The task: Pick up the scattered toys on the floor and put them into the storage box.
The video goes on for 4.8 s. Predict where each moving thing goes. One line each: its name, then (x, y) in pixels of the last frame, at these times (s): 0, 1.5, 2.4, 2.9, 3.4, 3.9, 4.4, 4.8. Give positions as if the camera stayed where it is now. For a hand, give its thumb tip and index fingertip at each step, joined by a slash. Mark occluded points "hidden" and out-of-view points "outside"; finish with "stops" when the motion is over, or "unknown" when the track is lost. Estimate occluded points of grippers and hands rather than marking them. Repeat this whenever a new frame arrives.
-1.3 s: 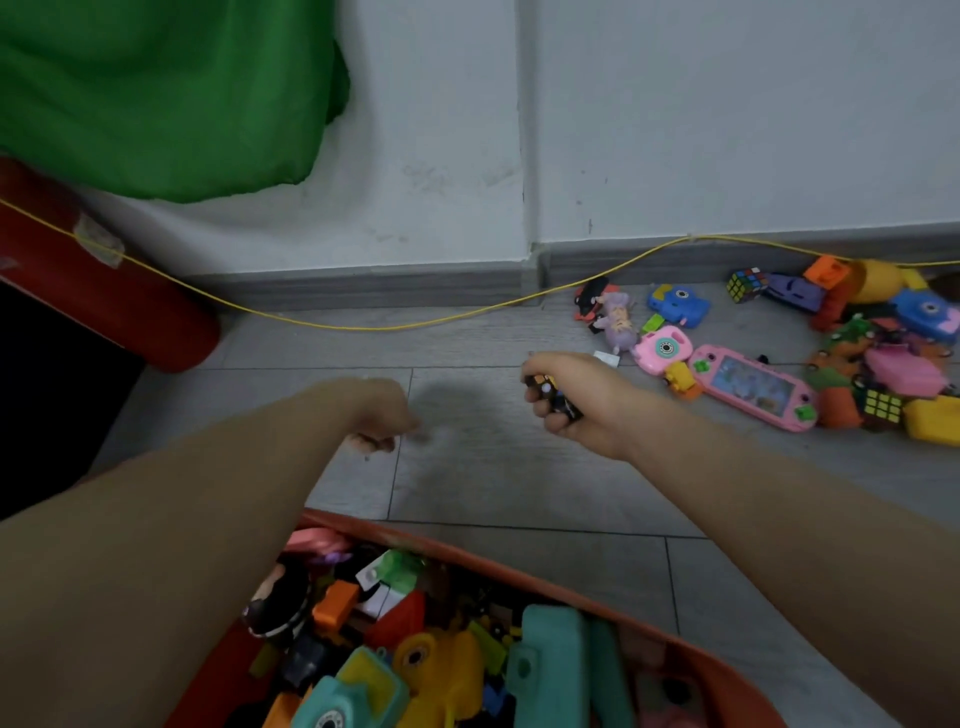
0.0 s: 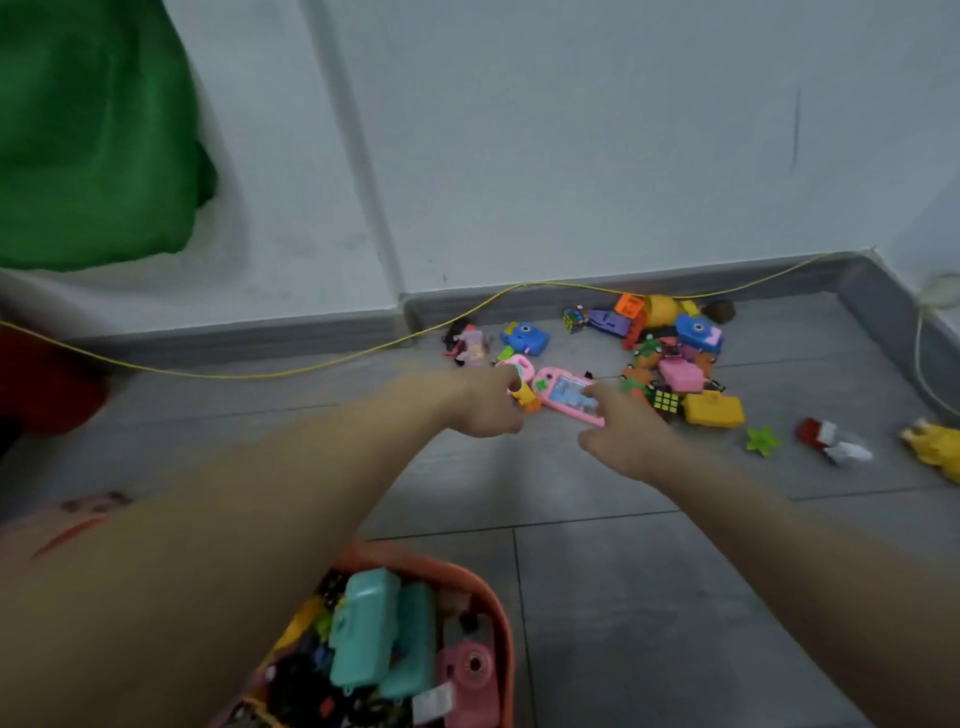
pink handheld water game: (570, 395) (577, 416) (598, 431) (712, 390) (664, 415) (611, 458) (600, 451) (581, 454)
yellow toy camera: (714, 408) (714, 408) (714, 408) (714, 408) (654, 438) hidden hidden hidden
round pink toy camera: (518, 368) (539, 418) (516, 463) (502, 490) (502, 490) (514, 500) (510, 498) (520, 487)
lilac figurine: (473, 345) (473, 345) (551, 412) (548, 421) (526, 428) (523, 482) (516, 468) (514, 453)
small yellow-orange toy vehicle: (525, 396) (536, 436) hidden hidden (506, 469) (483, 519) (487, 524) (501, 511)
left hand: (518, 419)/(516, 383) (541, 430)/(533, 398) (549, 443)/(546, 371) (550, 437)/(539, 409) (529, 442)/(519, 418) (524, 502)/(513, 463) (513, 513)/(506, 470) (519, 492)/(509, 467)
right hand: (581, 436)/(587, 390) (590, 453)/(598, 401) (596, 466)/(624, 407) (699, 420)/(733, 390) (653, 451)/(683, 416) (621, 500)/(640, 440) (610, 499)/(634, 445) (588, 499)/(605, 438)

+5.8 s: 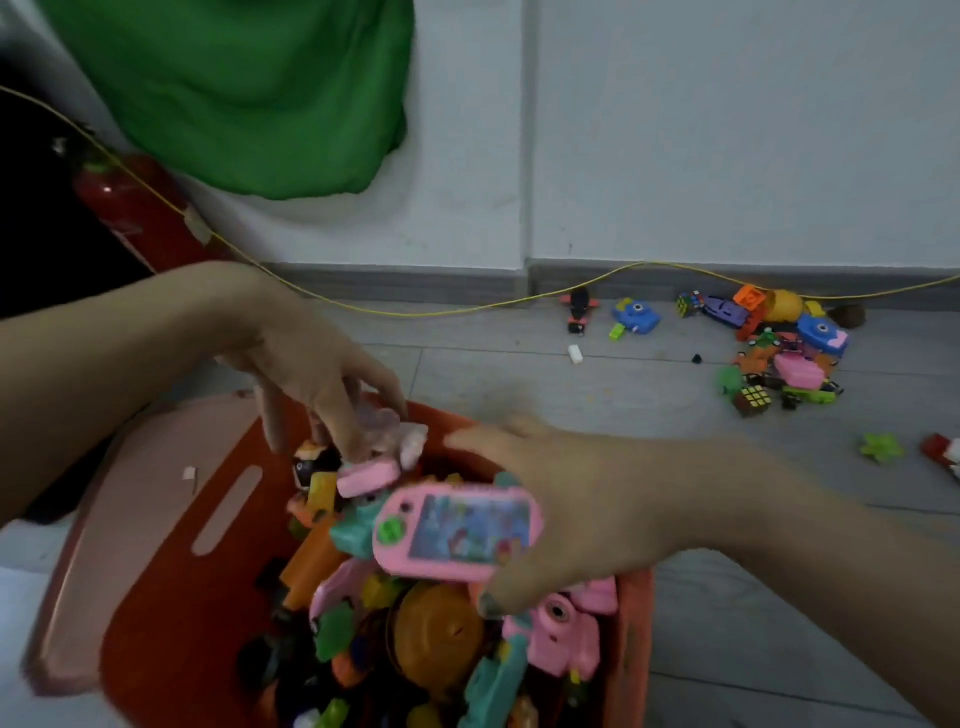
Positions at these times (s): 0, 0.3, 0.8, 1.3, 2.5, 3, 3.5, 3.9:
pink handheld water game: (458, 531) (451, 642) stops
yellow toy camera: (538, 440) (457, 536) stops
round pink toy camera: (367, 477) (335, 469) stops
lilac figurine: (393, 437) (369, 440) stops
rectangular pink toy camera: (798, 371) (798, 371) (798, 371) (798, 371) (749, 369) (732, 376) (735, 383) (739, 382)
puzzle cube with yellow face: (753, 399) (753, 399) (753, 399) (753, 399) (728, 412) hidden hidden hidden
green star-shaped toy: (881, 447) (881, 447) (881, 447) (881, 447) (805, 400) (777, 412) (796, 411) (775, 432)
red and white block: (942, 449) (942, 449) (942, 449) (942, 449) hidden hidden hidden (799, 419)
left hand: (354, 462)/(403, 425) (470, 379)/(469, 364) (747, 415)/(730, 370) (800, 440)/(771, 350) (757, 431)/(766, 376) (739, 416)/(744, 375) (745, 423)/(744, 390) (753, 418)/(745, 392)
right hand: (490, 588)/(447, 433) (522, 433)/(516, 400) (792, 459)/(812, 420) (895, 433)/(951, 418) (786, 395)/(795, 364) (776, 408)/(775, 388) (788, 406)/(794, 401) (771, 426)/(782, 418)

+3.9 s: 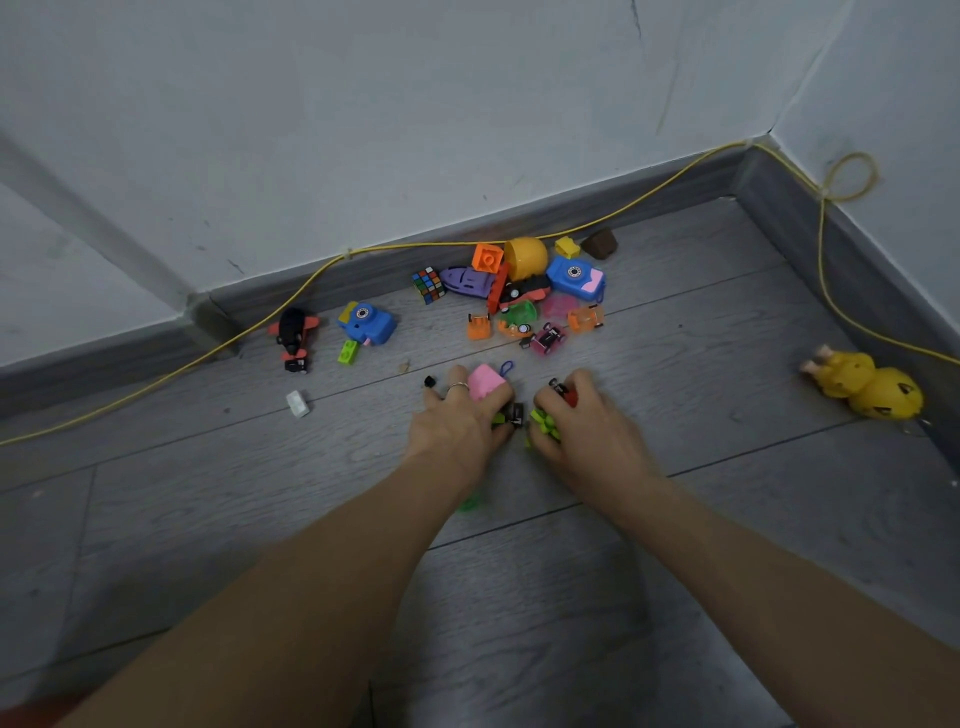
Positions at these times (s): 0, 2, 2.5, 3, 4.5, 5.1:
rectangular pink toy camera: (486, 381) hidden hidden outside hidden hidden
green star-shaped toy: (545, 423) outside outside outside hidden hidden
red and white block: (569, 396) hidden hidden outside hidden hidden
yellow duck-suit doll: (867, 383) (867, 383) (867, 383) (867, 383) (867, 383) (721, 373)

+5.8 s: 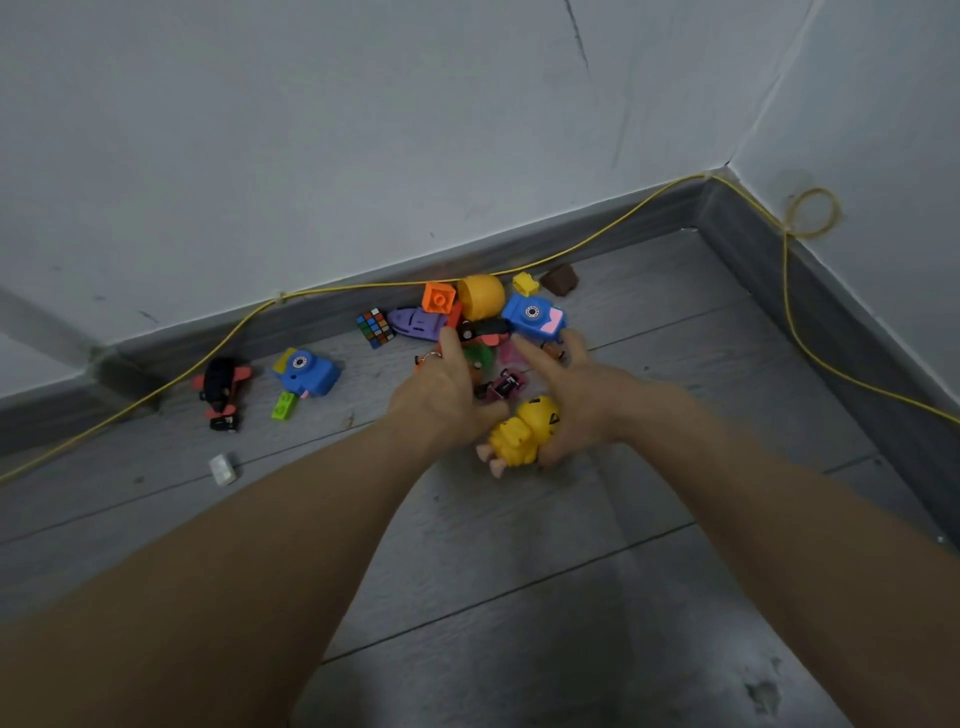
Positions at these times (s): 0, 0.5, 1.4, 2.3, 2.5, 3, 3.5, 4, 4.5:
yellow duck-suit doll: (521, 434) (520, 425) (473, 465) (483, 417) (492, 410) (495, 429) (487, 468) (538, 446) (532, 451)
small green toy car: (478, 357) (449, 391) (395, 455) (409, 451) (420, 468) (423, 569) (433, 573) (400, 481) (397, 464)
translucent pink toy car: (510, 353) (529, 348) (498, 385) (403, 571) (403, 571) (403, 546) (403, 524) (403, 503) (405, 485)
left hand: (513, 403)/(459, 335) (509, 393)/(501, 335) (404, 481)/(391, 424) (411, 456)/(415, 439) (426, 476)/(427, 459) (424, 585)/(431, 543) (434, 580)/(433, 527) (412, 497)/(386, 484) (415, 495)/(392, 484)
right hand: (543, 462)/(518, 331) (552, 446)/(505, 342) (475, 505)/(471, 418) (472, 441)/(484, 401) (479, 438)/(496, 412) (466, 458)/(488, 455) (453, 492)/(475, 495) (510, 479)/(555, 451) (506, 490)/(557, 456)

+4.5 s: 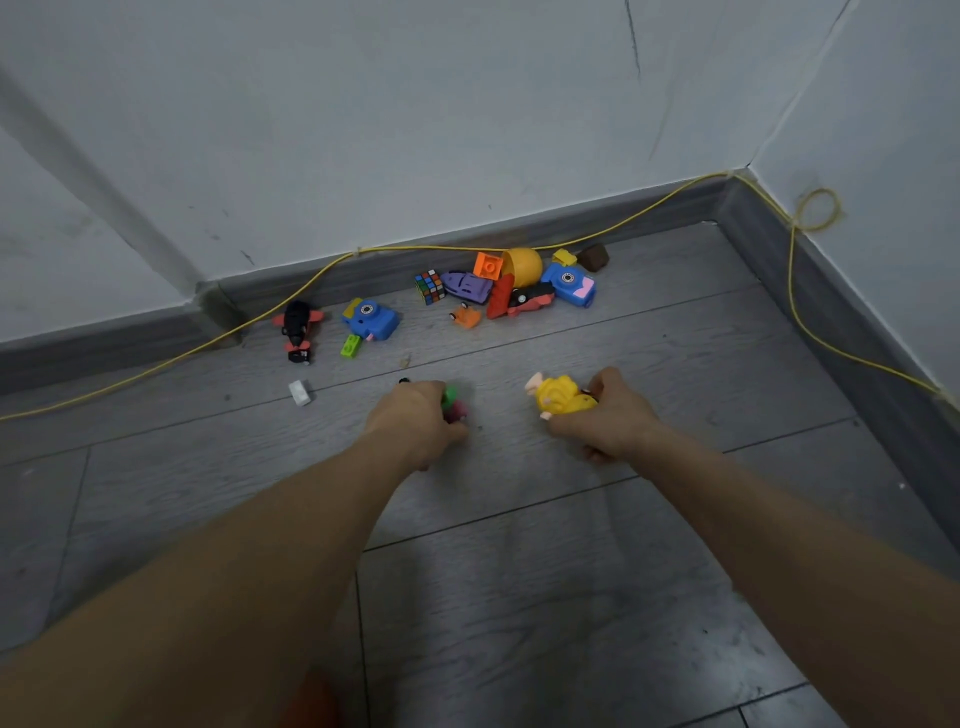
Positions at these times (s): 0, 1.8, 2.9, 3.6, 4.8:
yellow duck-suit doll: (561, 396) outside stops
translucent pink toy car: (456, 411) outside stops
blue and yellow toy camera: (370, 318) (370, 318) (370, 318) (370, 318) (374, 393)
black and red toy plane: (297, 327) (297, 327) (297, 327) (319, 320) (248, 389)
left hand: (463, 422)/(443, 412) outside (313, 393)/(290, 376) (322, 335)/(302, 323) (219, 416)/(213, 423)
right hand: (541, 420)/(583, 399) outside (399, 375)/(397, 361) (378, 309)/(371, 320) (340, 411)/(340, 384)

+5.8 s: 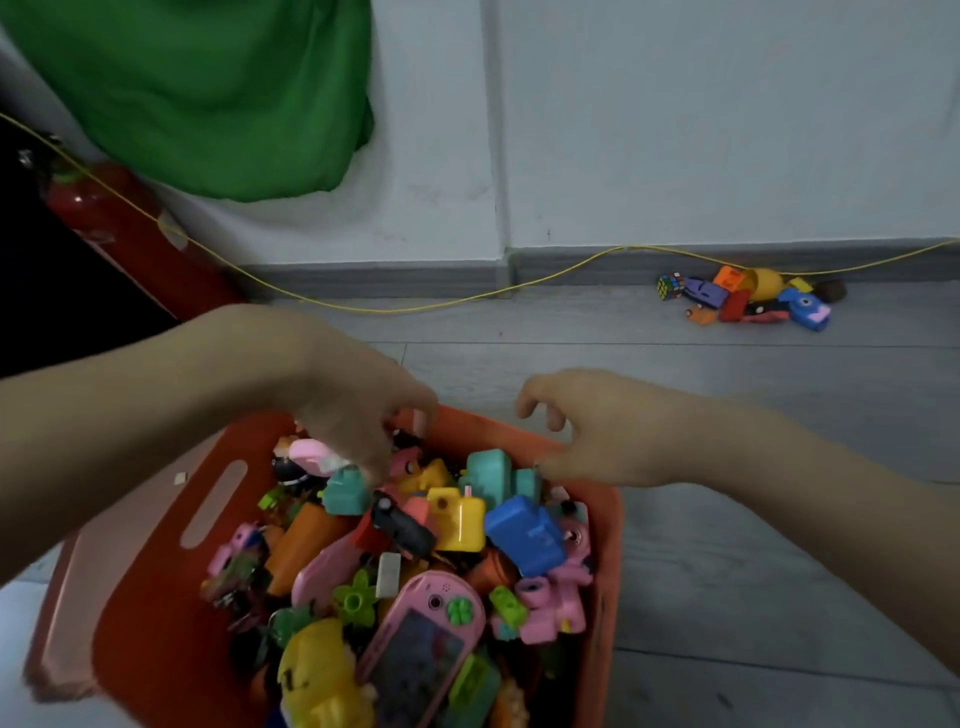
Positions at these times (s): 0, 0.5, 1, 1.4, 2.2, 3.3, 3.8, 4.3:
blue and pink toy camera: (806, 308) (806, 308) (806, 308) (806, 308) (767, 314) (795, 311) (694, 237) (569, 572)
purple toy boat: (703, 291) (703, 291) (703, 291) (703, 291) (705, 307) (711, 288) (545, 251) (419, 399)
flat red block: (734, 305) (734, 305) (734, 305) (734, 305) (715, 317) (733, 297) (574, 282) (447, 476)
multicolored puzzle cube: (670, 285) (670, 285) (670, 285) (670, 285) (665, 285) (606, 337) stops
black and red toy plane: (766, 311) (766, 311) (766, 311) (766, 311) (744, 326) (723, 365) stops
orange storage box: (367, 578) (405, 523) (507, 481) stops
left hand: (384, 478)/(403, 437) (503, 381)/(513, 374) (739, 289)/(712, 245) (749, 346)/(721, 265) (717, 332)/(707, 288) (721, 311)/(703, 297) (569, 311)/(584, 282) (575, 352)/(581, 315)
right hand: (533, 462)/(515, 419) (599, 403)/(581, 408) (762, 300)/(780, 286) (779, 323)/(829, 268) (750, 336)/(760, 302) (768, 314)/(796, 301) (651, 237)/(659, 231) (664, 288)/(660, 289)

